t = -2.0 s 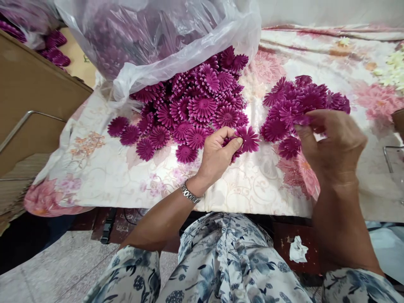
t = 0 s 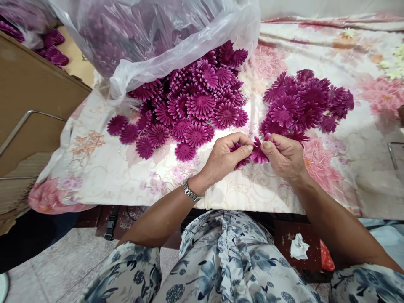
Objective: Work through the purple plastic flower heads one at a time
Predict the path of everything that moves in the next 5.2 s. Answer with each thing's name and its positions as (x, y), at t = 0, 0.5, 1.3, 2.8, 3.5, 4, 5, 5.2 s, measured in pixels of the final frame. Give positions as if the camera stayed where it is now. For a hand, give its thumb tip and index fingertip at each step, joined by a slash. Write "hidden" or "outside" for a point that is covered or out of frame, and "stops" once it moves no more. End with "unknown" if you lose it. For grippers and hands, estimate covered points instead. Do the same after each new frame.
stack of purple plastic flower heads: (256, 151) (257, 148) (253, 152) (256, 151) (254, 150) (256, 151) (251, 146) (251, 144)
purple plastic flower head: hidden hidden hidden hidden hidden hidden (307, 127) (298, 134)
left hand: (256, 147)/(253, 149) (260, 152)/(255, 156) (253, 152)/(250, 159) (262, 154)/(254, 159) (258, 148)/(249, 155) (257, 154)/(252, 159) (246, 146)/(241, 152) (248, 145)/(243, 151)
right hand: (263, 143)/(272, 157) (263, 141)/(271, 159) (258, 151)/(255, 153) (251, 163)/(263, 161) (261, 155)/(261, 155) (261, 154)/(262, 156) (315, 123)/(312, 127) (307, 128)/(302, 132)

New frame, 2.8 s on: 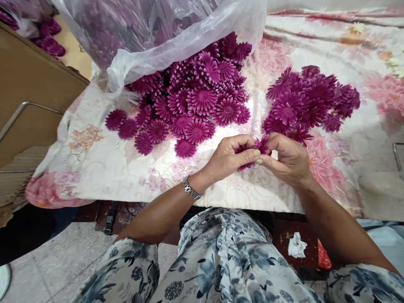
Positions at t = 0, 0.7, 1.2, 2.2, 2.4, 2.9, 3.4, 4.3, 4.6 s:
stack of purple plastic flower heads: (258, 149) (256, 148) (258, 149) (253, 143) (253, 141) (256, 146) (260, 152) (250, 147) (250, 143)
purple plastic flower head: hidden hidden hidden (312, 125) (303, 132) hidden hidden hidden hidden
purple plastic flower head: hidden hidden hidden hidden hidden hidden hidden (275, 137) (325, 111)
left hand: (264, 152)/(256, 157) (261, 146)/(251, 153) (259, 152)/(253, 157) (247, 144)/(242, 149) (250, 143)/(245, 148) (267, 149)/(253, 153) (262, 153)/(255, 154) (243, 146)/(238, 149) (244, 143)/(237, 148)
right hand: (252, 161)/(265, 159) (263, 153)/(263, 153) (263, 152)/(264, 154) (321, 121)/(318, 125) (312, 126)/(306, 130) (262, 145)/(261, 150) (268, 147)/(266, 151) (289, 137)/(285, 143) (345, 115)/(340, 104)

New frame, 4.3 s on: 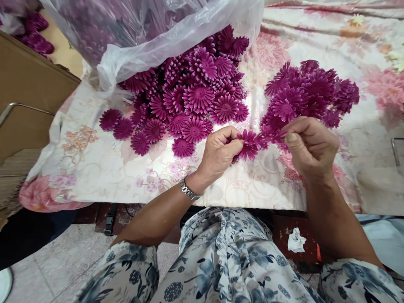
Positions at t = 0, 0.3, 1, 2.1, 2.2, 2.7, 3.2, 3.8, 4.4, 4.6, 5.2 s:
stack of purple plastic flower heads: (249, 145) (249, 141) (255, 149) (258, 147) (258, 147) (259, 143) (257, 145) (247, 147) (250, 150) (248, 143) (248, 147)
purple plastic flower head: (275, 135) (324, 107) hidden hidden hidden hidden hidden hidden hidden hidden hidden
left hand: (242, 144)/(237, 147) (243, 142)/(235, 146) (256, 145)/(243, 150) (265, 148)/(251, 154) (266, 149)/(251, 155) (261, 148)/(245, 153) (258, 149)/(250, 155) (249, 147)/(250, 133) (249, 154)/(256, 131) (247, 150)/(251, 126) (248, 158)/(256, 126)
right hand: (288, 134)/(284, 140) (345, 111)/(341, 100) (277, 138)/(278, 144) (264, 147)/(261, 151) (265, 147)/(263, 150) (323, 120)/(318, 114) (258, 159)/(259, 144) unknown

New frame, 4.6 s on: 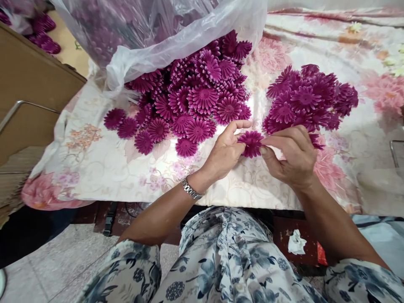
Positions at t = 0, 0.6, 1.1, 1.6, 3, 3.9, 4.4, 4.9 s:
left hand: (250, 149)/(254, 126) (251, 157)/(259, 126) (262, 159)/(265, 129) (252, 144)/(258, 127) (241, 145)/(245, 134) (253, 145)/(253, 133) (249, 148)/(258, 142) (247, 142)/(251, 135)
right hand: (259, 147)/(259, 142) (254, 148)/(253, 149) (259, 146)/(258, 147) (262, 146)/(262, 145) (273, 140)/(274, 143) (286, 138)/(289, 129) (260, 148)/(259, 148) (339, 116)/(351, 95)

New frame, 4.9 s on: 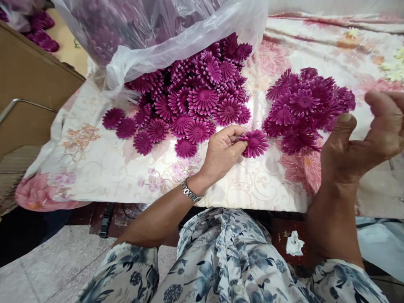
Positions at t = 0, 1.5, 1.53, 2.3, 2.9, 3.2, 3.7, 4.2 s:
left hand: (248, 144)/(252, 137) (256, 147)/(257, 140) (256, 147)/(258, 140) (246, 148)/(253, 139) (256, 149)/(257, 140) (256, 149)/(258, 140) (253, 147)/(253, 138) (257, 153)/(259, 139)
right hand: (338, 120)/(351, 99) (255, 150)/(257, 148) (256, 150)/(258, 149) (307, 128)/(306, 131) (257, 150)/(257, 149) (268, 145)/(269, 147) (309, 130)/(317, 116) (257, 151)/(260, 149)

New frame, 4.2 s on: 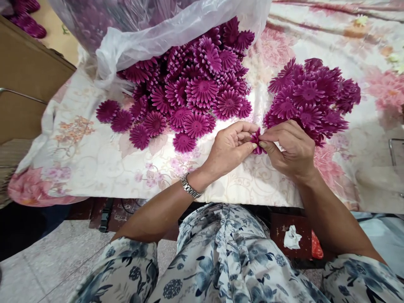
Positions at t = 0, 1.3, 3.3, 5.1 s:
stack of purple plastic flower heads: (257, 141) (265, 140) (260, 144) (262, 141)
left hand: (257, 147)/(260, 132) (263, 143)/(257, 141) (254, 147)/(256, 136) (261, 137)/(247, 142)
right hand: (258, 146)/(260, 143) (254, 149)/(264, 130) (348, 111)/(363, 86) (354, 110)/(403, 73)

